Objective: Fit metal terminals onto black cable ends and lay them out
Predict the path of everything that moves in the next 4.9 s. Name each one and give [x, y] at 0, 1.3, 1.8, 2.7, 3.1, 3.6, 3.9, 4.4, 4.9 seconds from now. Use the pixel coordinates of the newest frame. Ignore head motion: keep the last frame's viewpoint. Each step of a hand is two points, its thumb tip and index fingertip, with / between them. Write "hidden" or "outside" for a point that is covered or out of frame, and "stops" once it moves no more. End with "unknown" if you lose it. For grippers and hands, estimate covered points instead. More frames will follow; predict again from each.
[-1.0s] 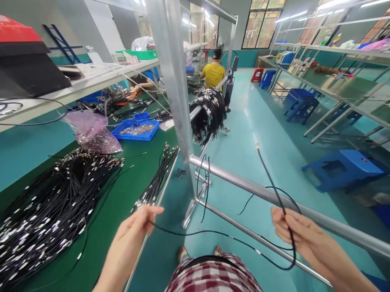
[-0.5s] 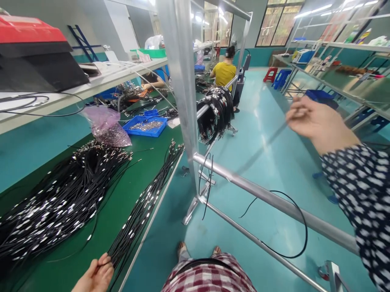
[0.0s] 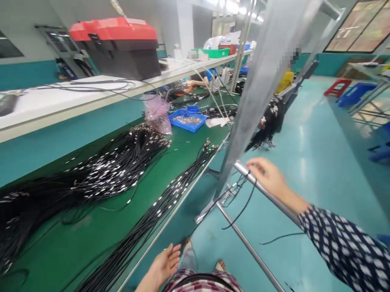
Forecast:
black cable with metal terminals: [213, 207] [126, 200] [111, 201] [112, 191] [104, 189] [102, 190] [112, 196] [116, 214] [103, 189]
right hand: [250, 169]/[247, 166] [133, 175]/[131, 183] [147, 142]/[143, 141] [118, 182]/[121, 188] [102, 172]/[114, 179] [101, 174]/[113, 182] [114, 178]/[121, 183] [127, 167]/[131, 172] [92, 175]/[102, 183]

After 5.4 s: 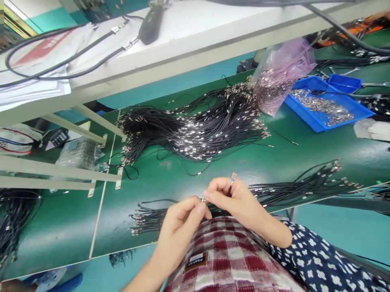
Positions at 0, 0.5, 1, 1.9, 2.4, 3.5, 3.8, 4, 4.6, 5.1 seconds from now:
black cable with metal terminals: [214, 211] [198, 205] [228, 193] hidden hidden hidden hidden hidden hidden hidden
black cable with metal terminals: hidden hidden hidden [224, 186] [210, 191] [219, 178] [216, 183] [214, 190] [220, 196] [216, 212]
left hand: [205, 205]/[209, 221] [70, 195]/[69, 212] [140, 192]/[137, 192] [152, 172]/[158, 173] [202, 210]/[206, 219] [206, 200]/[211, 215] [198, 196]/[202, 210] [166, 171]/[176, 181] [190, 169]/[196, 171] [199, 174]/[192, 187]
right hand: [202, 193]/[210, 206] [320, 135]/[319, 142] unknown

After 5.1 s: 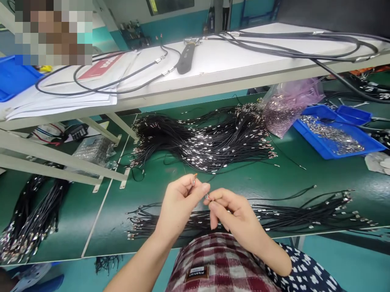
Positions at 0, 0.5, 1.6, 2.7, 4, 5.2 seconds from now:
black cable with metal terminals: [222, 223] [234, 239] [228, 200] hidden hidden hidden
black cable with metal terminals: hidden hidden hidden [216, 199] [238, 192] [209, 209]
left hand: [210, 184]/[202, 196] [214, 185]/[211, 197] [150, 192]/[148, 192] [184, 177]/[189, 183] [220, 196]/[218, 202] [185, 163]/[188, 158]
right hand: [208, 203]/[205, 206] [214, 202]/[210, 211] [305, 174]/[300, 177] [244, 208]/[240, 203] [233, 181]/[228, 193] [212, 212]/[216, 243]

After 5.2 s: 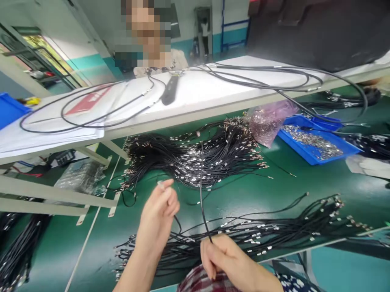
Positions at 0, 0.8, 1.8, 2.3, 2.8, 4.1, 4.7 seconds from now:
black cable with metal terminals: [204, 235] [212, 280] [213, 264] [214, 218] [218, 218] hidden hidden
black cable with metal terminals: hidden hidden hidden hidden hidden [235, 217] [262, 244]
left hand: [175, 188]/[178, 183] [214, 230]/[217, 236] [198, 235]/[204, 225] unknown
right hand: [205, 241]/[213, 277] [222, 188]/[228, 207] [223, 217]/[230, 230] [343, 175]/[361, 200] [277, 180]/[279, 190] [268, 213]/[258, 209] [195, 224]/[195, 233]

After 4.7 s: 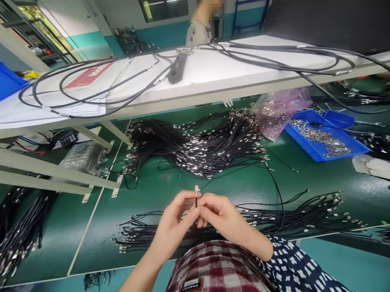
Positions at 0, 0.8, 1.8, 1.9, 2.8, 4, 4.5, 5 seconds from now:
black cable with metal terminals: [262, 231] [260, 241] [264, 235] [264, 235] [223, 205] [229, 262] [239, 257] [239, 258]
left hand: [199, 210]/[200, 199] [204, 212]/[212, 211] [197, 221]/[205, 214] [197, 220]/[205, 215] [182, 197]/[186, 200] [211, 211]/[213, 217] [216, 215]/[212, 220] [213, 216]/[213, 220]
right hand: [196, 209]/[195, 218] [208, 192]/[213, 206] [216, 204]/[219, 222] [215, 202]/[219, 219] [259, 183]/[259, 187] [209, 192]/[216, 207] [212, 198]/[219, 214] [211, 198]/[217, 214]

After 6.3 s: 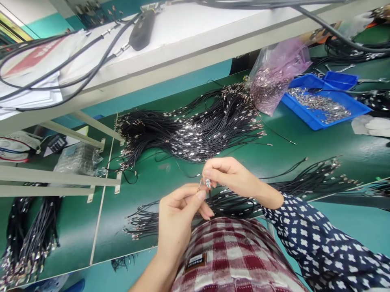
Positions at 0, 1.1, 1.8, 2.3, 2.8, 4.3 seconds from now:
black cable with metal terminals: [222, 213] [219, 212] [226, 195] hidden hidden hidden
black cable with metal terminals: hidden hidden hidden [201, 154] [204, 161] [215, 203]
left hand: [206, 192]/[209, 193] [195, 197]/[200, 194] [130, 212]/[123, 227] [196, 153]/[194, 151] [203, 163]/[205, 166] [222, 204]/[227, 211]
right hand: [202, 173]/[209, 186] [212, 178]/[216, 191] unknown

